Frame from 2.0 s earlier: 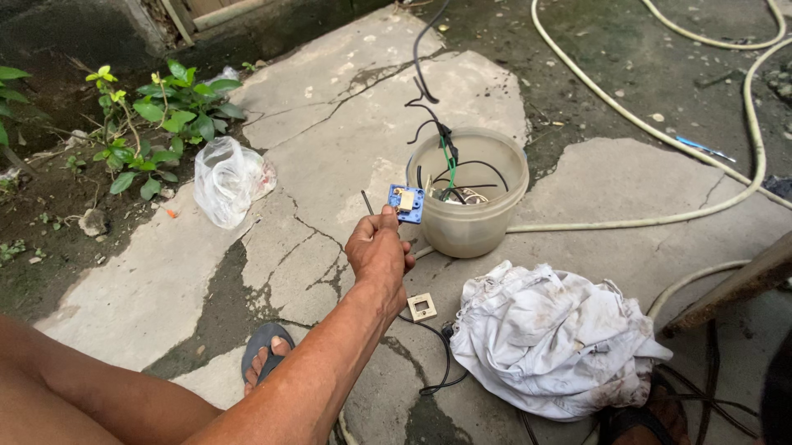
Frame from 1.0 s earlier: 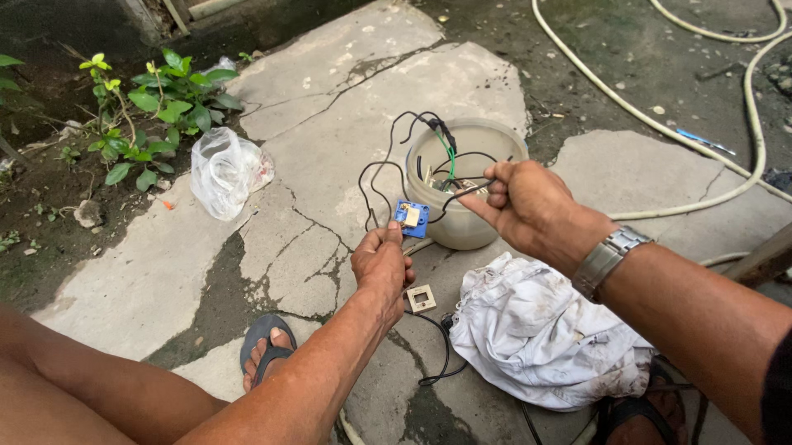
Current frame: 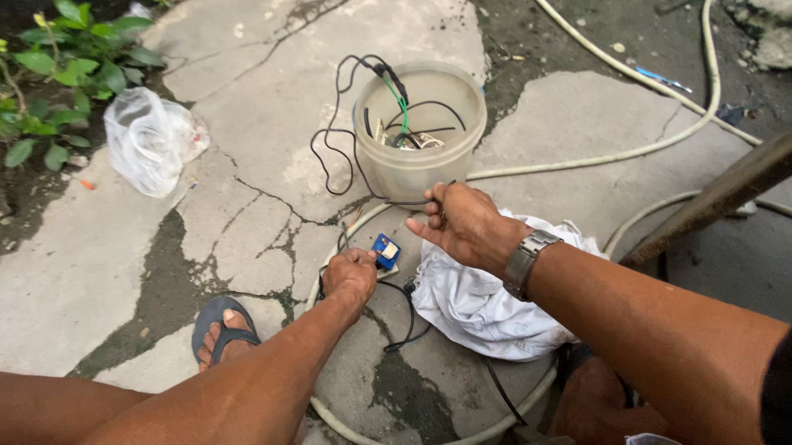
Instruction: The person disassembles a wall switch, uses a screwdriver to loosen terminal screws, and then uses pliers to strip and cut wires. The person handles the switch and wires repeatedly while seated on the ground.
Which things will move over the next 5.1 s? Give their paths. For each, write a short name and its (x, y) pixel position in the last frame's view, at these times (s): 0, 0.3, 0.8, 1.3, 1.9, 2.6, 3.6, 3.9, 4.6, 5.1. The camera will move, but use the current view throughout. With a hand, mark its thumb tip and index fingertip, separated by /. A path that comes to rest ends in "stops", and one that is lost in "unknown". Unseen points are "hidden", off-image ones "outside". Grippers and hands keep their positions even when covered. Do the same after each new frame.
red-handled screwdriver: (346, 245) (357, 254) (373, 289) (363, 266) stops
black wire with green lead: (332, 131) (336, 128) (338, 119) (336, 152) (339, 144) (332, 149) (333, 148) (339, 144) (345, 132) (341, 122)
left hand: (373, 255)/(372, 264) (374, 266)/(372, 275) (367, 262)/(364, 265) (358, 242)/(357, 241) (360, 231)/(367, 236) (393, 251)/(409, 250) (359, 234)/(360, 234) (362, 238)/(366, 231) (376, 207)/(386, 206) (444, 143)/(445, 159)
right hand: (434, 190)/(426, 198) (429, 181)/(423, 191) (435, 183)/(432, 191) (441, 205)/(435, 215) (443, 180)/(434, 192) (423, 228)/(406, 233) (449, 160)/(433, 155) (439, 165)/(422, 167) (452, 162)/(435, 165) (484, 136)/(463, 136)

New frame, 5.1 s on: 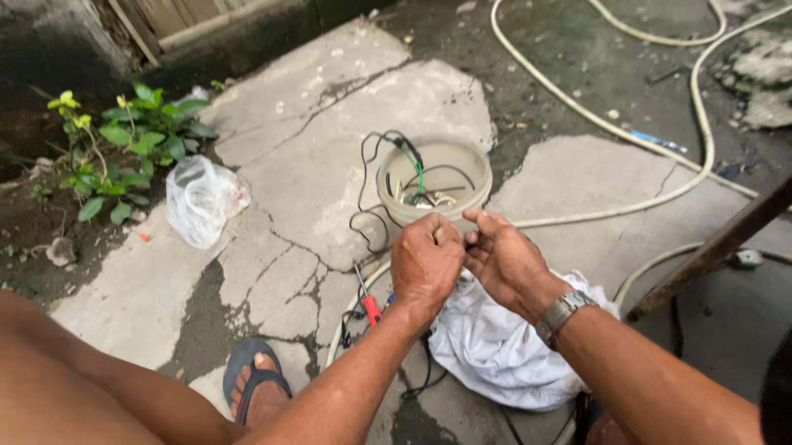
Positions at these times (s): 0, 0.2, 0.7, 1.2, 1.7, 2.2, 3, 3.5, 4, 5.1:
black wire with green lead: (361, 204) (366, 220) (366, 222) (388, 208) (406, 196) (415, 201) (399, 255) (396, 257) (364, 205) (364, 213)
yellow and grey pliers: hidden hidden outside outside outside outside (377, 135) (366, 226) (395, 238) (403, 241)
left hand: (448, 226)/(449, 237) (461, 223)/(466, 231) (518, 189)/(525, 192) (756, 160)/(744, 130) outside outside (389, 171)/(381, 176) (364, 251)/(368, 254) (393, 268)/(396, 268) (397, 282)/(396, 240)
right hand: (482, 217)/(465, 216) (491, 226)/(468, 223) (521, 198)/(507, 183) (593, 184)/(561, 175) (600, 189)/(569, 175) (603, 189)/(570, 172) (444, 202)/(422, 201) (435, 216)/(427, 226) (441, 215)/(431, 229) (440, 224)/(430, 239)

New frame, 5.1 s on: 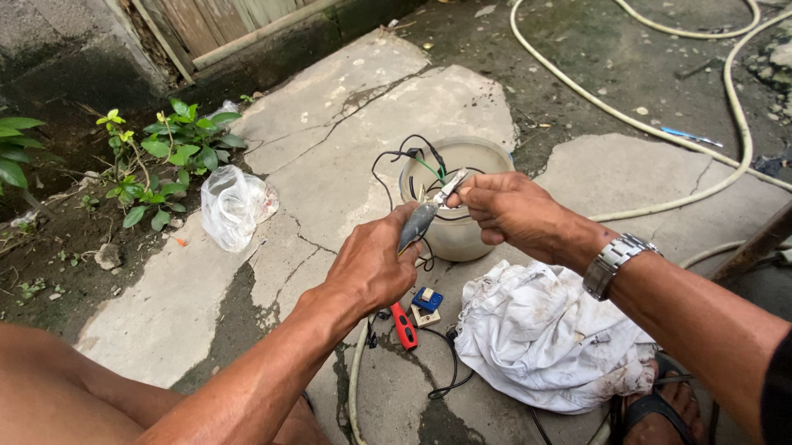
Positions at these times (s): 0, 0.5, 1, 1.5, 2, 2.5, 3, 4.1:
yellow and grey pliers: (423, 216) (425, 219) (413, 217) (408, 214) (404, 209) (405, 219) (402, 202) (404, 190)
left hand: (420, 252)/(416, 211) (424, 254)/(418, 259) (408, 248)/(406, 251) (399, 247)/(400, 246) (396, 243)/(399, 239) (405, 253)/(387, 268) (398, 235)/(399, 240) (407, 217)/(406, 217)
right hand: (460, 193)/(451, 209) (459, 200)/(454, 217) (447, 195)/(445, 213) (438, 194)/(434, 214) (435, 195)/(430, 212) (440, 205)/(443, 213) (442, 175)/(441, 186) (417, 172)/(421, 188)

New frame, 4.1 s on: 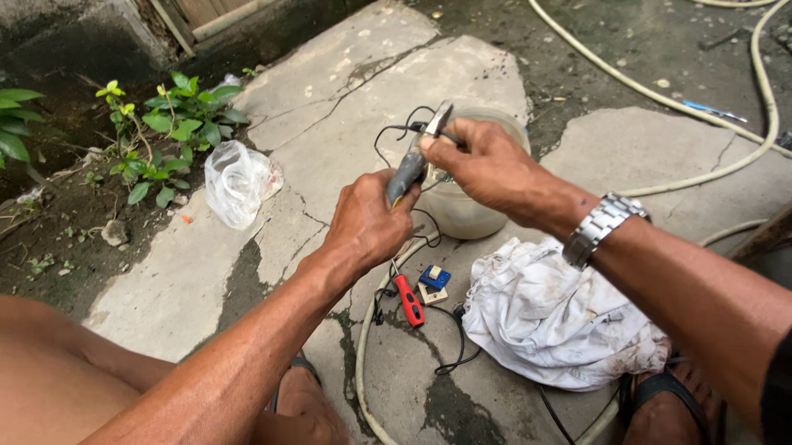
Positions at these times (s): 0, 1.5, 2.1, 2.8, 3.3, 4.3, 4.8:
black wire with green lead: (384, 155) (376, 148) (379, 148) (409, 158) (398, 159) (409, 150) (424, 148)
yellow and grey pliers: (412, 164) (412, 159) (427, 167) (375, 140) (351, 154) (364, 164) (350, 171)
left hand: (414, 193)/(414, 194) (417, 187)/(407, 201) (435, 194)/(429, 209) (389, 143)/(398, 172) (363, 152)/(375, 178) (371, 160)/(390, 174) (349, 155)/(371, 159)
right hand: (426, 145)/(430, 163) (422, 131)/(427, 157) (431, 129)/(449, 151) (452, 105)/(441, 133) (530, 71)/(511, 59) (560, 50)/(550, 69) (549, 114)/(545, 138)

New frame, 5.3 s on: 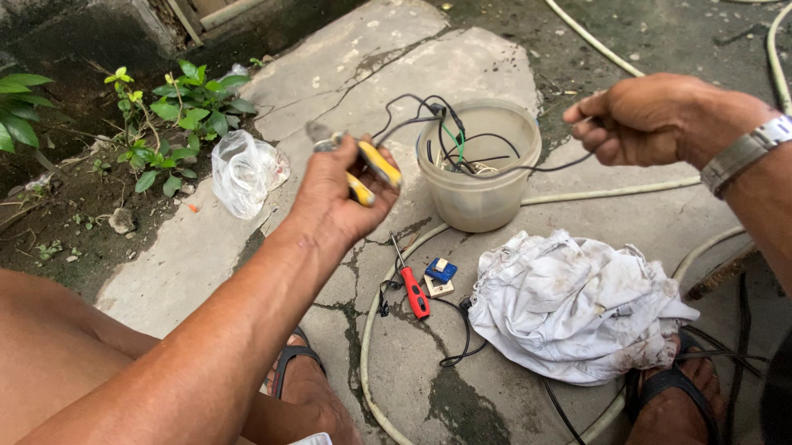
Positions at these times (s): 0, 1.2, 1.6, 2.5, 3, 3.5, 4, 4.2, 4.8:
black wire with green lead: (421, 121) (371, 169) (371, 169) (432, 172) (418, 236) (411, 242) (398, 293) (397, 294) (537, 178)
yellow and grey pliers: (353, 157) (433, 160) (499, 208) (391, 179) (355, 184) (365, 191) (366, 182) (370, 177) (355, 188)
left hand: (345, 136)/(366, 139) (451, 184)/(466, 195) (516, 240)/(516, 253) (425, 196)/(431, 204) (383, 180)/(393, 187) (393, 193)/(399, 197) (403, 195)/(404, 204) (407, 193)/(407, 203) (392, 203)/(394, 209)
right hand: (587, 98)/(572, 124) (533, 155)/(532, 166) (468, 138)/(445, 142) (447, 183)/(445, 193) (425, 259)/(425, 267) (410, 267)/(411, 283) (423, 210)/(407, 217) (423, 174)/(412, 184) (492, 69)/(481, 71)

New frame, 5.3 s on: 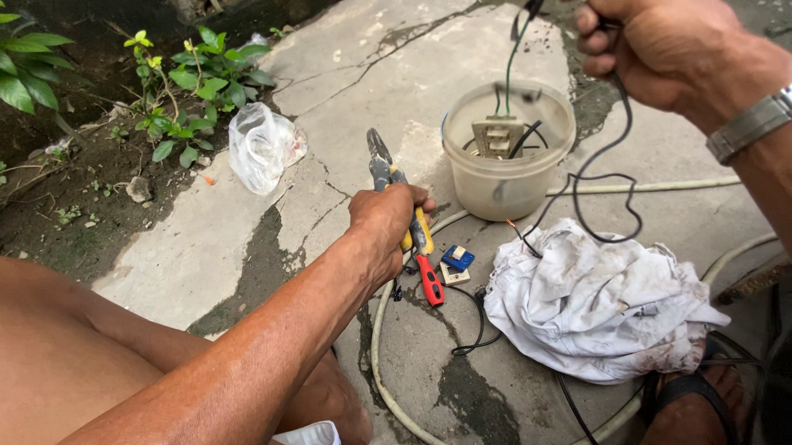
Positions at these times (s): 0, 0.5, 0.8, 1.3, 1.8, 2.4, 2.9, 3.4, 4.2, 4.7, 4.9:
black wire with green lead: (600, 151) (631, 159) (646, 164) (661, 169) (657, 168) (656, 182) (665, 182) (661, 186) (631, 194) (536, 192) (544, 183)
yellow and grey pliers: (389, 180) (391, 180) (396, 179) (422, 168) (485, 136) (494, 134) (492, 140) (486, 148) (474, 153) (472, 152) (463, 153)
left hand: (421, 194)/(423, 201) (419, 194)/(422, 202) (421, 193)/(424, 200) (439, 188)/(440, 190) (493, 165)/(497, 179) (503, 173)/(506, 183) (499, 176)/(500, 174) (501, 181)/(483, 206) (452, 203)/(451, 188) (473, 192)/(465, 188) (478, 175)/(479, 186)
right hand: outside/(585, 8) (585, 7)/(571, 19) (589, 1)/(564, 30) (583, 30)/(565, 41) (568, 55)/(540, 52) (540, 92)/(526, 103) (538, 89)/(535, 107) (538, 99)/(540, 115) (499, 121)/(513, 146) (486, 86)/(507, 96) (549, 47)/(531, 61)

